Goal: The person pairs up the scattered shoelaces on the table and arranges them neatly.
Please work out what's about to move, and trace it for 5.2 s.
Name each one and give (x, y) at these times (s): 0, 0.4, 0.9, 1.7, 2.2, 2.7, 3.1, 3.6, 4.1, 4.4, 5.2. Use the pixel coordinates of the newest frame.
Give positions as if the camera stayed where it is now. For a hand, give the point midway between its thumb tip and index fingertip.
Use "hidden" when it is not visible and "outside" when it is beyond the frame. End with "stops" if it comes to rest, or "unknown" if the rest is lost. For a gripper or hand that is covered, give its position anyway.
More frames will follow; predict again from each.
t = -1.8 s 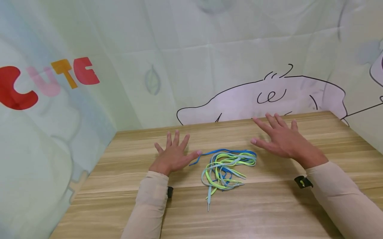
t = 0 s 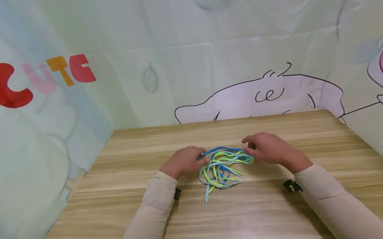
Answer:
light blue shoelace: (230, 157) (230, 157) (230, 157) (231, 157) (233, 157) (236, 147) (236, 144) (240, 136) (240, 127) (239, 124) (235, 121)
left hand: (200, 156) (201, 157) (203, 157) (203, 158) (205, 156) (212, 153) (217, 160) (217, 159) (208, 143) (199, 136) (184, 131)
right hand: (235, 146) (235, 150) (236, 158) (242, 161) (241, 156) (233, 148) (232, 144) (240, 131) (251, 118) (254, 115) (261, 111)

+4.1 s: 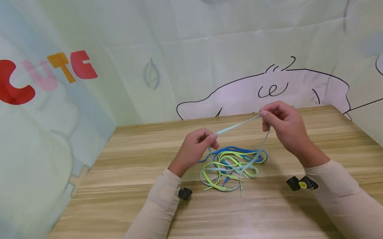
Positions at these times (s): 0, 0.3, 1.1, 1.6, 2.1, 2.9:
light blue shoelace: (242, 123) (241, 120) (238, 117) (233, 116) (230, 116) (230, 118)
left hand: (209, 139) (201, 132) (186, 127) (178, 125) (175, 125) (179, 125)
right hand: (253, 113) (257, 110) (264, 106) (266, 105) (264, 109) (260, 113)

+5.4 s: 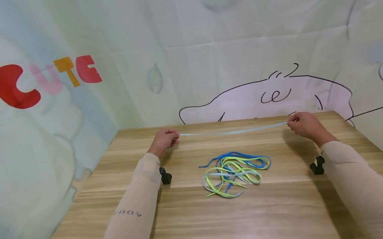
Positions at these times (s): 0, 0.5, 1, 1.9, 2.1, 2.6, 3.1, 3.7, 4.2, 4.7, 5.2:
left hand: (172, 132) (172, 134) (171, 135) (163, 132) (162, 132) (163, 130) (171, 129) (184, 134) (196, 139) (203, 141) (209, 143)
right hand: (280, 123) (285, 128) (288, 128) (299, 131) (300, 131) (300, 131) (298, 131) (282, 132) (266, 137) (256, 140) (247, 143)

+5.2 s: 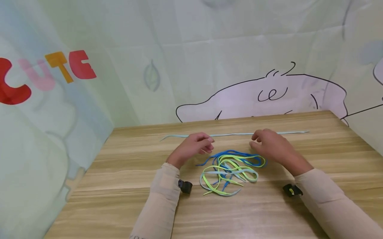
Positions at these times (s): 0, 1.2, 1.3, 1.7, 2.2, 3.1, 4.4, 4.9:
light blue shoelace: (224, 173) (224, 173) (227, 173) (227, 172) (231, 153) (228, 145) (229, 136) (230, 133)
left hand: (206, 141) (219, 172) (219, 173) (219, 172) (220, 152) (213, 142) (204, 138) (203, 137)
right hand: (244, 141) (237, 144) (237, 145) (237, 146) (227, 151) (228, 156) (238, 142) (241, 133)

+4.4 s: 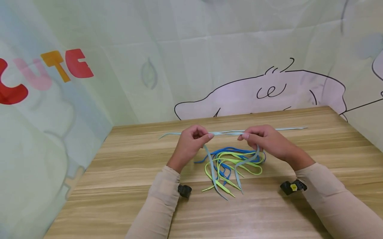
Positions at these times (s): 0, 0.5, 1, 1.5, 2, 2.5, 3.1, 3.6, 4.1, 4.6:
light blue shoelace: (228, 133) (229, 130) (229, 129) (229, 128) (227, 128) (227, 127) (226, 127) (226, 126) (227, 125) (230, 123)
left hand: (203, 136) (202, 135) (199, 135) (195, 134) (192, 133) (189, 132) (187, 131) (184, 129) stops
right hand: (237, 139) (239, 130) (243, 129) (245, 127) (246, 125) (247, 124) (248, 124) (249, 122) (253, 118) (262, 114)

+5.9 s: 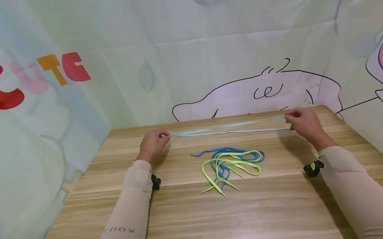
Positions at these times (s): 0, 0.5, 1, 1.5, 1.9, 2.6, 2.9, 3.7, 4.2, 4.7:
light blue shoelace: (228, 126) (231, 127) (232, 134) stops
left hand: (164, 135) (166, 136) (168, 139) (168, 138) (168, 140) (171, 142) (175, 144) (188, 150) (197, 152) (202, 159)
right hand: (276, 116) (279, 117) (281, 118) (278, 118) (280, 117) (274, 119) (265, 121) (245, 138) (238, 147) (238, 154)

